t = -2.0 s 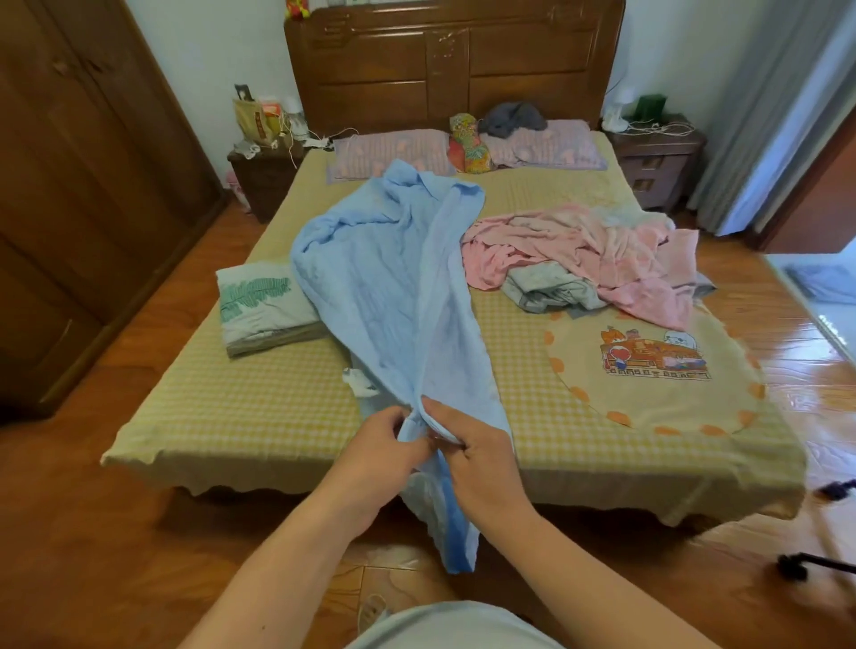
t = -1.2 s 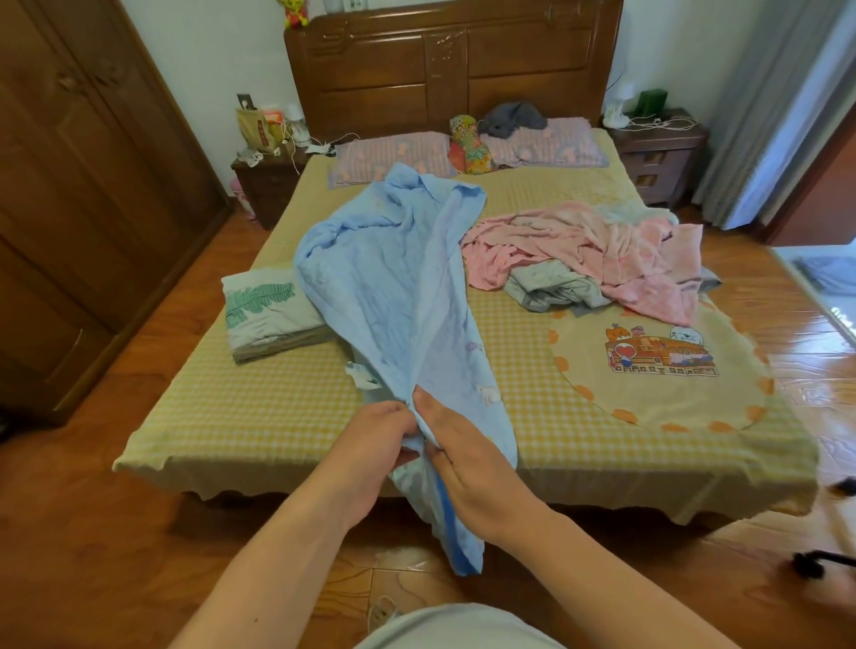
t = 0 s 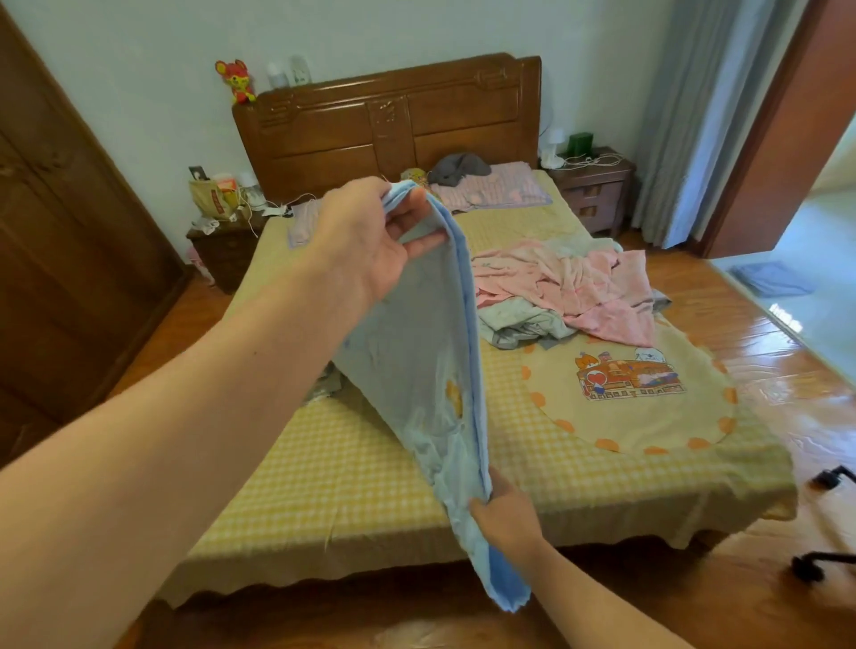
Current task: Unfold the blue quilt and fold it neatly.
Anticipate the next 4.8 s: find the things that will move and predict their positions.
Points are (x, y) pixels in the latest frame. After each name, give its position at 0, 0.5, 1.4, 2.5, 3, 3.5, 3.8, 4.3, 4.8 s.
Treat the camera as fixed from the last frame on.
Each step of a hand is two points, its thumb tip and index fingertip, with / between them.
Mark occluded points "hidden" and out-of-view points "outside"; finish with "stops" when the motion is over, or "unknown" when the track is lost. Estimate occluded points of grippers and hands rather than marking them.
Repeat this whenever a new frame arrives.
light blue patterned quilt: (415, 341) (389, 312) (362, 330) (397, 334) (345, 278) (351, 281) (364, 294) (391, 327) (377, 297)
left hand: (395, 198)/(414, 187) (316, 121)/(339, 110) (222, 166)/(240, 165) (412, 387)/(424, 317) (410, 245)/(422, 233) (386, 273)/(399, 272) (357, 282)/(368, 289) (376, 310)/(393, 300) (353, 290)/(355, 290)
right hand: (475, 498)/(471, 475) (551, 518)/(540, 510) (589, 537)/(590, 535) (484, 350)/(469, 340) (469, 191)/(469, 180) (475, 172)/(455, 150) (529, 172)/(514, 152) unknown

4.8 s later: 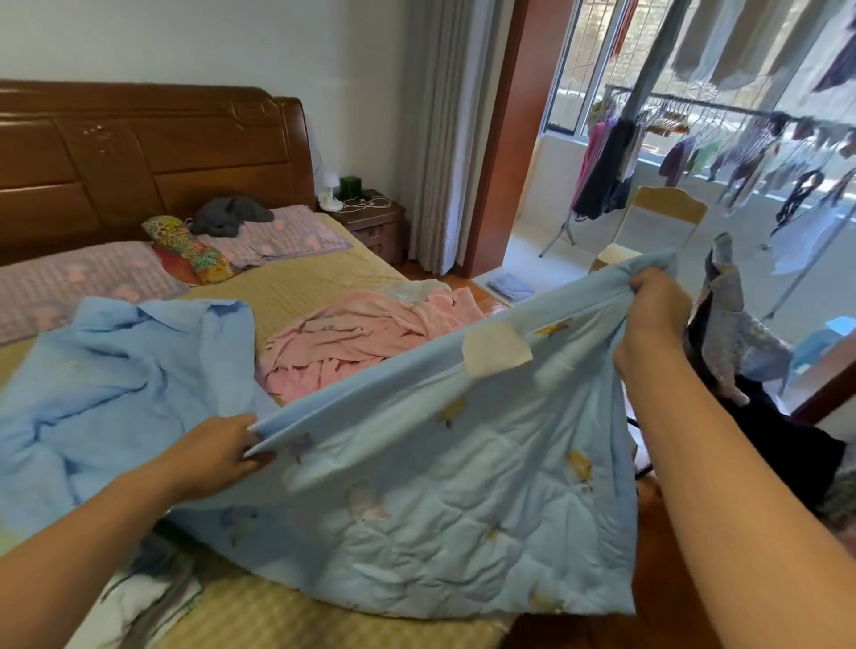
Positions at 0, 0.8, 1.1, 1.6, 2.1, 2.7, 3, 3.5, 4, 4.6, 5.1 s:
light blue patterned quilt: (374, 462) (351, 451) (374, 330) (433, 484) (425, 326) (425, 263) (450, 440) (451, 448) (362, 462) (353, 427) (380, 371)
left hand: (275, 452)/(263, 446) (168, 529)/(146, 557) (76, 310)/(74, 281) (382, 641)/outside (189, 249)/(189, 263) (285, 374)/(290, 379) (450, 568)/(447, 584) (481, 539)/(473, 548) (466, 528)/(457, 520) (361, 477)/(353, 462) (365, 443)/(354, 437)
right hand: (630, 282)/(628, 275) (532, 228)/(523, 228) (557, 133)/(548, 127) (574, 450)/(579, 460) (549, 180)/(542, 190) (577, 256)/(568, 266) (611, 404)/(602, 407) (550, 407)/(547, 418) (469, 526)/(461, 546) (505, 396)/(481, 394) (533, 280)/(506, 261)

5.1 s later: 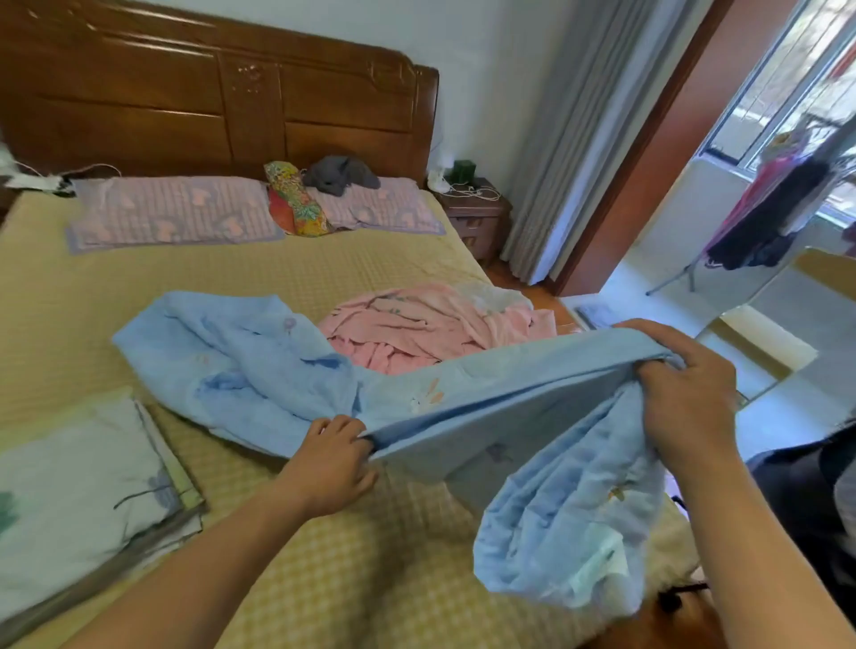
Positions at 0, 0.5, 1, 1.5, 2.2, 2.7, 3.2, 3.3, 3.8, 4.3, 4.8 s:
light blue patterned quilt: (415, 401) (453, 395) (385, 454) (360, 564) (441, 87) (432, 322) (417, 499) (419, 492) (354, 496) (303, 514) (306, 508)
left hand: (377, 468)/(371, 453) (373, 445)/(377, 450) (238, 460)/(234, 491) outside outside (173, 466)/(167, 466) outside outside outside/(342, 644) (207, 608)/(223, 594) outside
right hand: (643, 360)/(612, 326) (756, 205)/(749, 198) (592, 334)/(588, 347) outside (724, 37)/(712, 31) (636, 353)/(607, 343) (591, 523)/(593, 517) (576, 472)/(589, 470) (369, 644)/(355, 619) outside outside

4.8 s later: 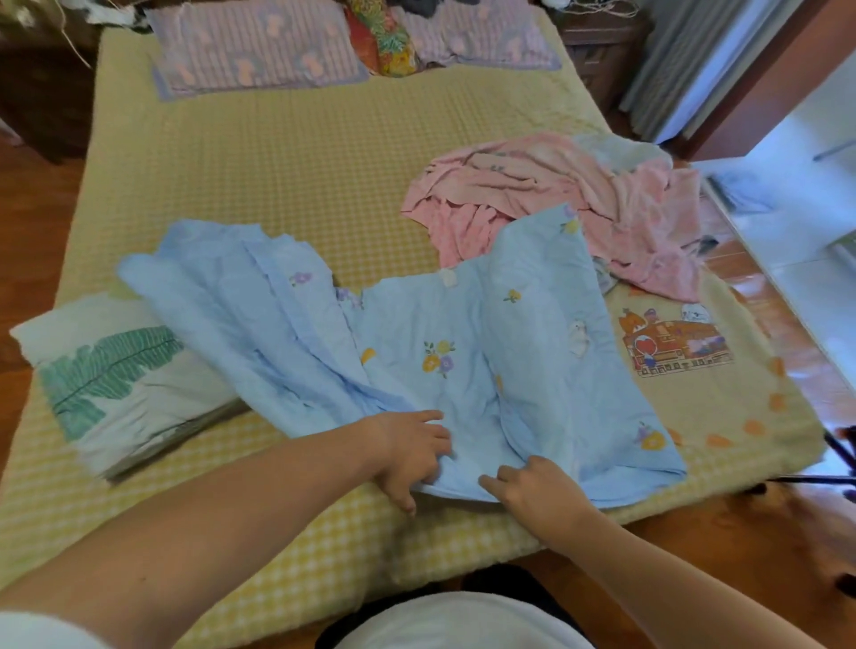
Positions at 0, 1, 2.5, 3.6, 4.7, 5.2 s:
light blue patterned quilt: (428, 361) (410, 361) (367, 369) (445, 360) (498, 355) (501, 363)
left hand: (413, 502)/(418, 473) (256, 454)/(249, 448) (181, 455)/(190, 464) (455, 453)/(429, 404) (395, 457)/(377, 423) (470, 435)/(421, 447)
right hand: (539, 517)/(512, 503) (556, 450)/(535, 422) (590, 420)/(567, 399) (602, 380)/(566, 374) (635, 391)/(588, 376) (568, 463)/(516, 480)

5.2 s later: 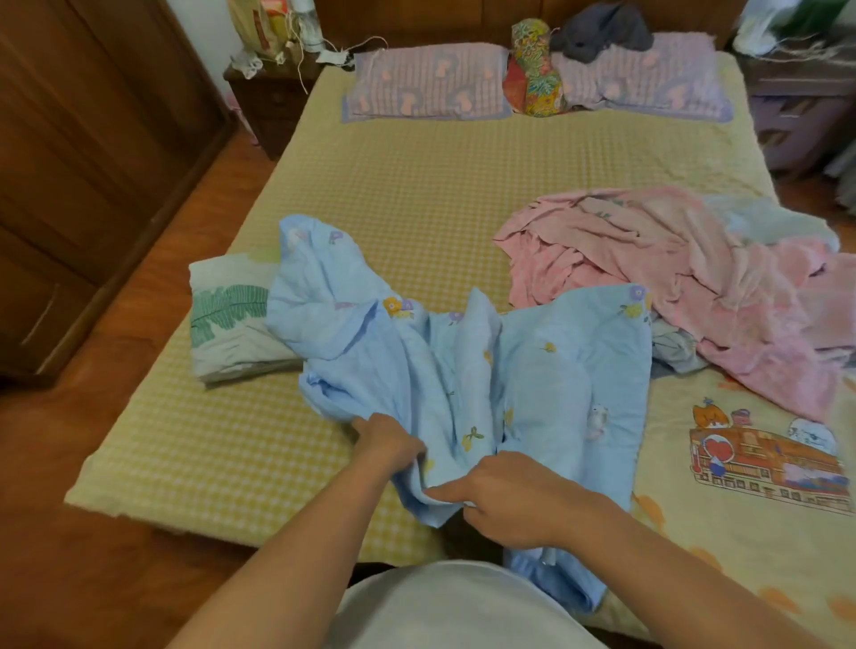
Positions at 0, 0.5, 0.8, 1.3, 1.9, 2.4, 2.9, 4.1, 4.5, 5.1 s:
light blue patterned quilt: (468, 388) (482, 370) (517, 362) (500, 125) (466, 423) (472, 392) (476, 414) (328, 393) (281, 394) (280, 404)
left hand: (428, 445)/(390, 440) (359, 396)/(361, 390) (322, 303)/(335, 290) outside (267, 479)/(255, 487) (401, 526)/(402, 504) (372, 487)/(385, 457) (206, 391)/(222, 382) (202, 417)/(210, 412) (206, 421)/(218, 432)
right hand: (469, 493)/(414, 485) (648, 425)/(608, 417) (692, 412)/(650, 394) outside (579, 556)/(600, 584) (448, 457)/(469, 443) (475, 462)/(489, 451) (286, 423)/(283, 418) (207, 448)/(222, 428) (213, 421)/(212, 421)

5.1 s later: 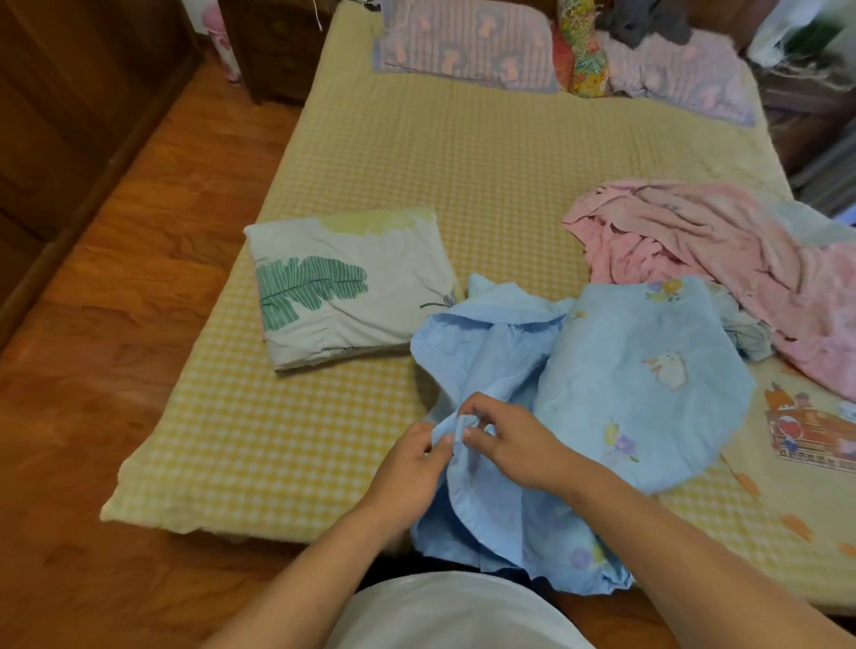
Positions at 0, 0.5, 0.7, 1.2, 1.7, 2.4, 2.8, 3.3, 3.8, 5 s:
light blue patterned quilt: (562, 408) (573, 407) (532, 407) (532, 393) (564, 474) outside (732, 191) (483, 432) (514, 83) (404, 375)
left hand: (452, 428)/(457, 439) (376, 376)/(389, 370) (237, 406)/(246, 385) (292, 326)/(300, 309) (324, 589)/(344, 591) unknown
right hand: (462, 428)/(461, 427) (496, 435)/(486, 407) (595, 535)/(601, 534) (500, 524)/(515, 507) (654, 604)/(636, 590) outside outside/(798, 238) (590, 520)/(579, 518) outside (718, 499)/(712, 516)

